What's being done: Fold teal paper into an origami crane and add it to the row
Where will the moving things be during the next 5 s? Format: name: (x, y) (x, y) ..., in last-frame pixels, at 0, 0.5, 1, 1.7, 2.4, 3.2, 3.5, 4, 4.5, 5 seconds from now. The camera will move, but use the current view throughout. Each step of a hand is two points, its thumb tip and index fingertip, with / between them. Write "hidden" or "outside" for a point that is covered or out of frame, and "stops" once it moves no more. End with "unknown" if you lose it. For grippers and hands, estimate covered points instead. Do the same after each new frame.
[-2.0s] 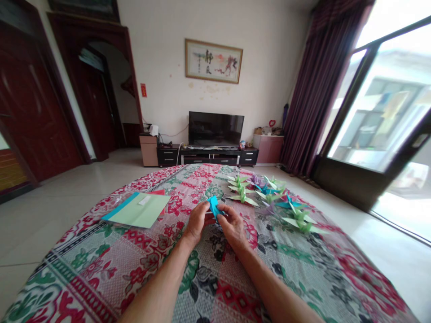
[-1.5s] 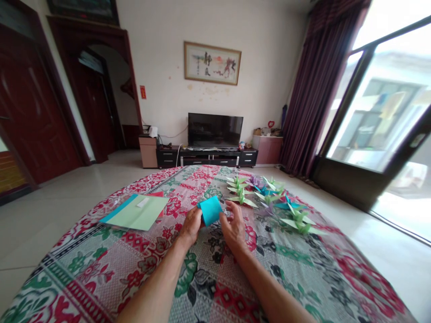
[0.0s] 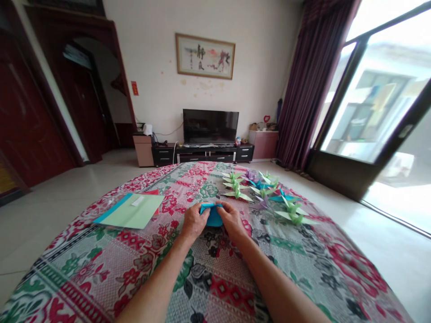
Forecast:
right hand: (218, 207)/(215, 204) (213, 211)/(213, 206) (219, 210)/(216, 208) (219, 210)/(217, 208) (219, 210)/(218, 209) (218, 211)/(218, 209) (219, 212)/(219, 209) (221, 213)/(221, 211) (221, 215)/(219, 212) (221, 219)/(220, 212)

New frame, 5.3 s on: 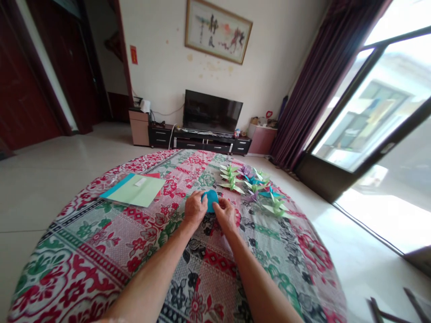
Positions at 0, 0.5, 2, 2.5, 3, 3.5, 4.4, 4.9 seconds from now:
teal origami paper: (211, 200) (211, 202) (211, 200) (210, 201) (209, 201) (205, 199) stops
left hand: (205, 195)/(207, 194) (205, 198)/(207, 198) (207, 198)/(207, 202) (213, 197)/(210, 200) (204, 192)/(204, 201) (205, 192)/(202, 202) (208, 197)/(205, 202) (209, 197)/(209, 203)
right hand: (216, 204)/(215, 201) (215, 201)/(214, 198) (213, 206)/(213, 200) (211, 206)/(210, 201) (211, 206)/(215, 196) (223, 202)/(216, 196) (210, 205)/(206, 204) (212, 202)/(208, 200)

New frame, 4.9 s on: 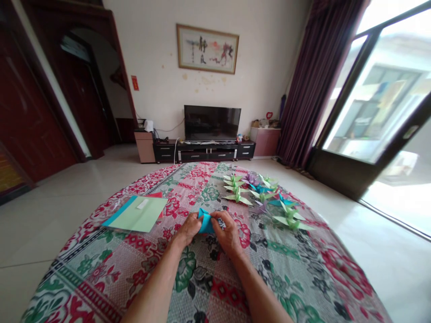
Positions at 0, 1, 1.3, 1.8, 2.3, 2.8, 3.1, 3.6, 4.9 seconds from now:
teal origami paper: (206, 222) (207, 223) (206, 224) (211, 231) (212, 233) (212, 229) (210, 230) (210, 233) (201, 220)
left hand: (211, 215)/(212, 221) (211, 218)/(213, 220) (211, 218)/(213, 221) (214, 225)/(214, 231) (214, 228)/(211, 234) (212, 220)/(215, 223) (212, 220)/(213, 226) (214, 223)/(213, 230) (205, 209)/(203, 213)

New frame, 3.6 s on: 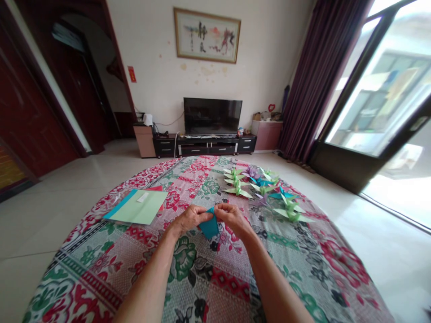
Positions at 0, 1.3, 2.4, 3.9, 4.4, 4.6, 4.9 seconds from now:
teal origami paper: (210, 225) (201, 213) (201, 212) (211, 203) stops
left hand: (213, 216)/(213, 223) (205, 202)/(203, 206) (207, 205)/(205, 204) (213, 210)/(212, 212) (209, 209)/(209, 213) stops
right hand: (213, 210)/(214, 215) (207, 211)/(206, 213) (209, 210)/(210, 217) (220, 203)/(217, 201) (218, 204)/(215, 202) (220, 202)/(214, 204) (221, 201)/(217, 203)

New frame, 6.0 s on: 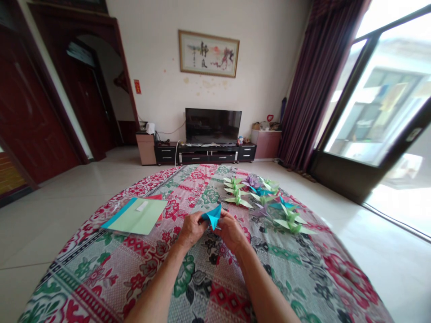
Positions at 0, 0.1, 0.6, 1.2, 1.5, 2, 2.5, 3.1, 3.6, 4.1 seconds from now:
left hand: (209, 220)/(208, 224) (210, 222)/(210, 224) (211, 223)/(216, 219) (207, 215)/(211, 213) (207, 216)/(211, 211) (207, 212)/(213, 212) (211, 213)/(212, 215) (212, 213)/(213, 218) (213, 216)/(215, 214) (216, 218)/(216, 215)

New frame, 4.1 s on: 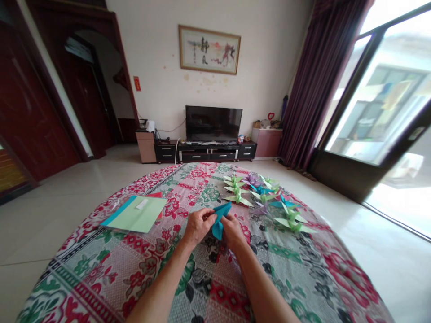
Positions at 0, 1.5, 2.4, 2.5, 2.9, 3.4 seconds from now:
left hand: (216, 216)/(217, 214) (212, 210)/(211, 222) (212, 210)/(214, 216) (213, 212)/(213, 218) stops

